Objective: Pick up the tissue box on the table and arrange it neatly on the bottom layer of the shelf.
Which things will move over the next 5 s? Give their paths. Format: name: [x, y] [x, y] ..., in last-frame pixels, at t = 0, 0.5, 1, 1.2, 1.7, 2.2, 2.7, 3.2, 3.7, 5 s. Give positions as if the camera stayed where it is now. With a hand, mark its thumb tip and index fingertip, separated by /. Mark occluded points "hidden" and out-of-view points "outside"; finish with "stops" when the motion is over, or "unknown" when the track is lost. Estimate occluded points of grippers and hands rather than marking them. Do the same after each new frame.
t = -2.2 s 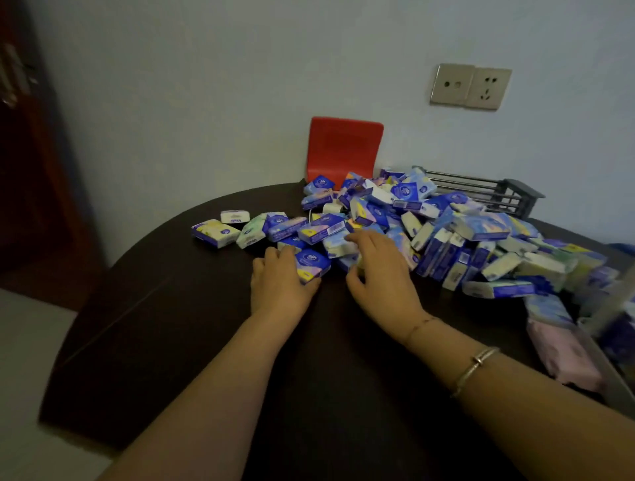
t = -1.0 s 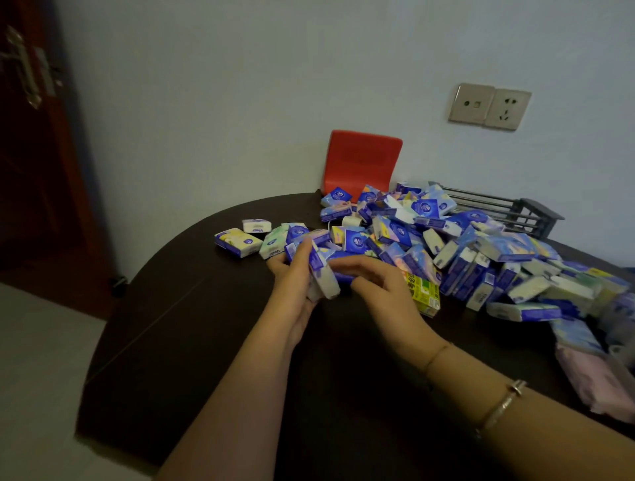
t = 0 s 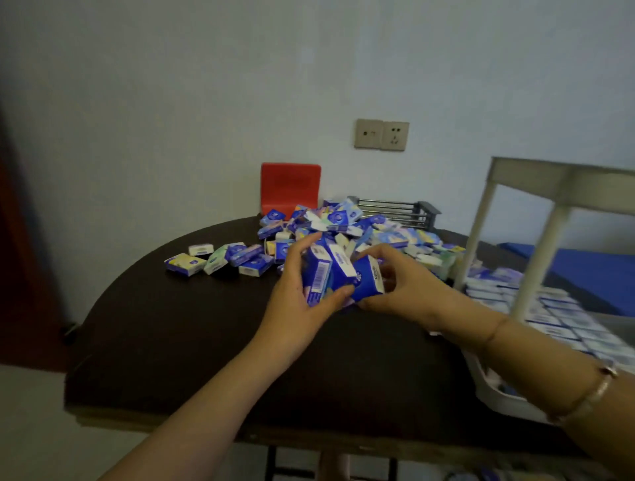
bunch of blue tissue packs: [335, 273] [508, 288] outside outside [615, 322] [585, 317] [589, 319] [629, 318] stops
left hand: [350, 290]/[324, 231] [557, 332]/[512, 244] outside outside [588, 321]/[561, 293] [587, 320]/[561, 292] [587, 321]/[562, 294] [609, 295]/[607, 280] [468, 298]/[492, 303] [317, 302]/[325, 295]
right hand: [353, 302]/[352, 256] [549, 317]/[525, 283] outside outside [623, 335]/[610, 301] [586, 340]/[600, 323] [576, 341]/[584, 325] outside [591, 330]/[570, 308] [384, 282]/[368, 258]

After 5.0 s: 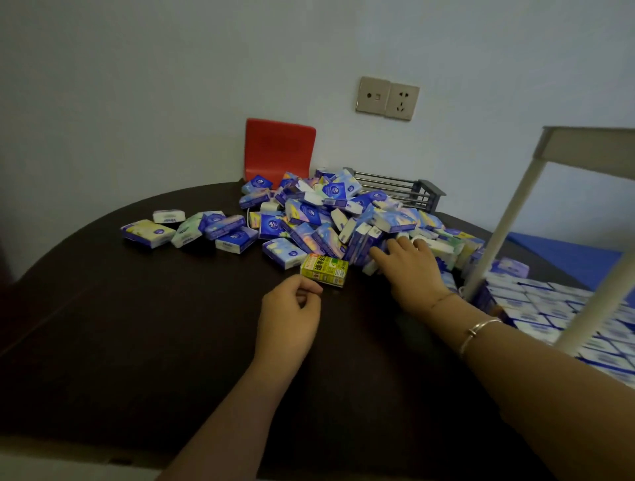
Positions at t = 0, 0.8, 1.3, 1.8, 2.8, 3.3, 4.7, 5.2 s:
bunch of blue and green tissue packs: [382, 256] [352, 296] [326, 292] [331, 291] outside outside outside outside
left hand: [312, 292]/[323, 283] [354, 292]/[345, 275] [339, 295]/[310, 260] [344, 302]/[319, 265] outside outside outside outside
right hand: [389, 269]/[371, 241] [363, 291]/[364, 265] [376, 272]/[379, 243] [379, 256]/[385, 251] outside outside outside outside

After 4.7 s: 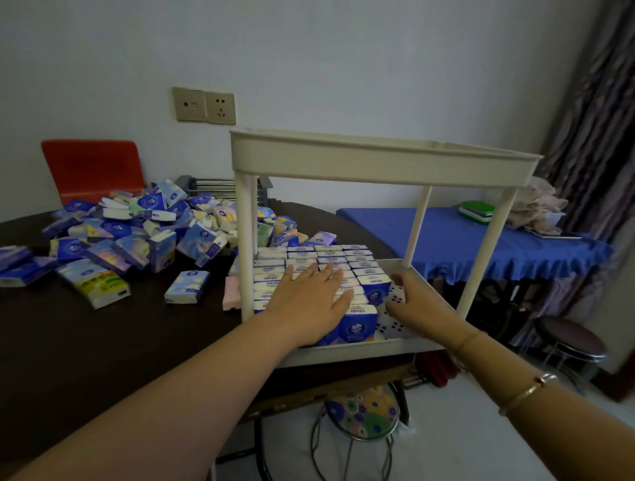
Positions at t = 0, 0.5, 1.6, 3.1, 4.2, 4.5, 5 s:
bunch of light blue and purple tissue packs: hidden hidden [61, 269] [95, 308] [86, 336] [130, 312] [356, 263]
left hand: [351, 288]/[343, 263] [297, 317]/[309, 286] [44, 301]/[65, 255] [106, 309]/[83, 268] [118, 349]/[109, 299] [161, 329]/[141, 262] [361, 281]/[342, 244]
right hand: [381, 299]/[385, 278] [337, 290]/[326, 264] [133, 266]/[124, 244] [134, 328]/[114, 298] [135, 314]/[146, 274] [182, 296]/[177, 264] [330, 282]/[369, 238]

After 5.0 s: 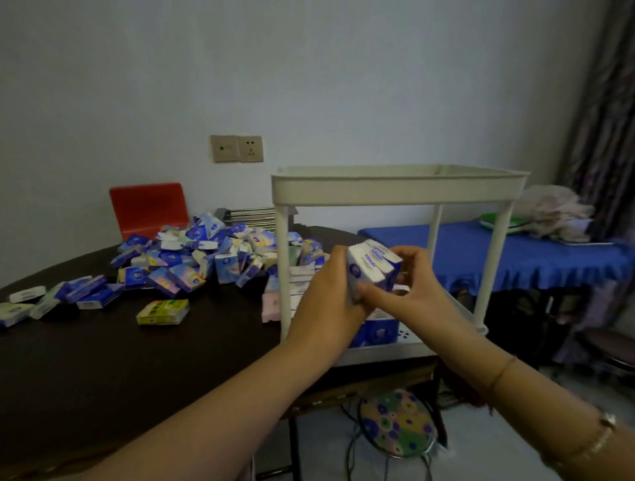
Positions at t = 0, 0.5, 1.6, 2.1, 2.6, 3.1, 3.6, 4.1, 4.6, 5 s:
bunch of light blue and purple tissue packs: [373, 270] [426, 302] [412, 320] stops
bunch of blue and orange tissue packs: hidden hidden hidden [84, 292] [84, 292] [85, 296] [91, 307] [95, 288] [99, 296] [95, 297]
left hand: [380, 286]/[361, 256] [394, 326]/[372, 274] [366, 303]/[367, 262] [127, 326]/[145, 304] [70, 315]/[63, 289] [83, 298]/[70, 282] [90, 310]/[73, 293] [119, 300]/[93, 263] [117, 305]/[101, 271] [118, 305]/[102, 273]
right hand: [353, 286]/[383, 249] [427, 303]/[427, 278] [395, 300]/[385, 267] [176, 305]/[160, 288] [126, 302]/[120, 292] [87, 305]/[95, 300] [95, 318]/[99, 302] [102, 279]/[106, 298] [173, 293]/[178, 264] [166, 283]/[163, 263]

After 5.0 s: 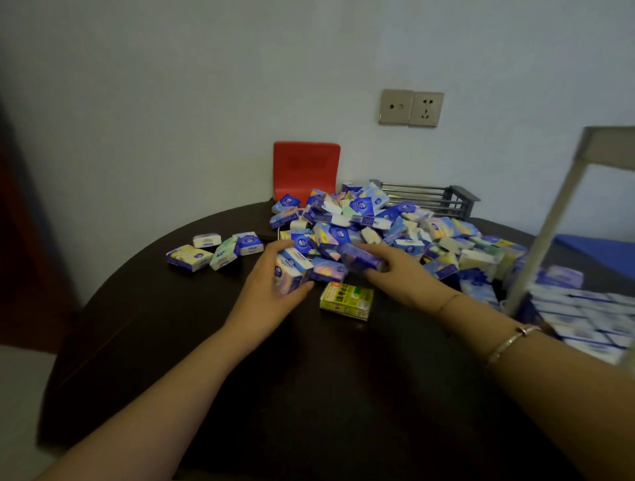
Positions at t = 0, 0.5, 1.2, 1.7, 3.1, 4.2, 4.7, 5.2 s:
bunch of blue and orange tissue packs: [292, 270] [576, 352] outside outside outside stops
bunch of blue, pink and yellow tissue packs: hidden hidden hidden hidden hidden [407, 257] [407, 257] [396, 263]
left hand: [313, 285]/[300, 242] [590, 410]/[576, 291] outside outside outside [380, 317]/[390, 311] [359, 308]/[373, 300] [357, 303]/[361, 277]
right hand: [362, 268]/[355, 241] outside/[608, 327] outside outside outside [441, 343]/[429, 307] [417, 287]/[401, 232] [400, 277]/[402, 257]

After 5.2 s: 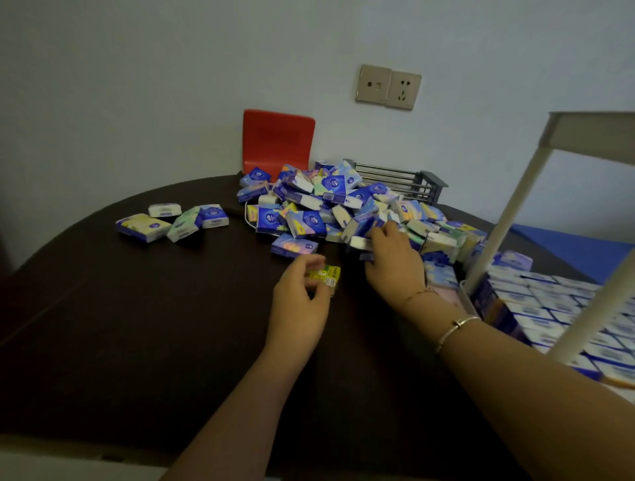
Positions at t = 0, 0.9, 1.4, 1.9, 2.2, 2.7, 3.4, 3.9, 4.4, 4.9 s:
bunch of blue, pink and yellow tissue packs: [365, 243] [335, 266] [312, 262] [305, 264] [339, 252] [496, 273] outside outside outside outside
left hand: [324, 279]/[329, 253] [341, 267]/[328, 258] [317, 261]/[292, 243] [311, 259]/[284, 242] [342, 255]/[321, 244] [600, 285]/[514, 273] outside outside outside outside
right hand: [368, 256]/[372, 235] [352, 249]/[350, 243] [358, 247]/[345, 207] [354, 226]/[352, 205] [409, 272]/[399, 231] outside outside outside outside outside

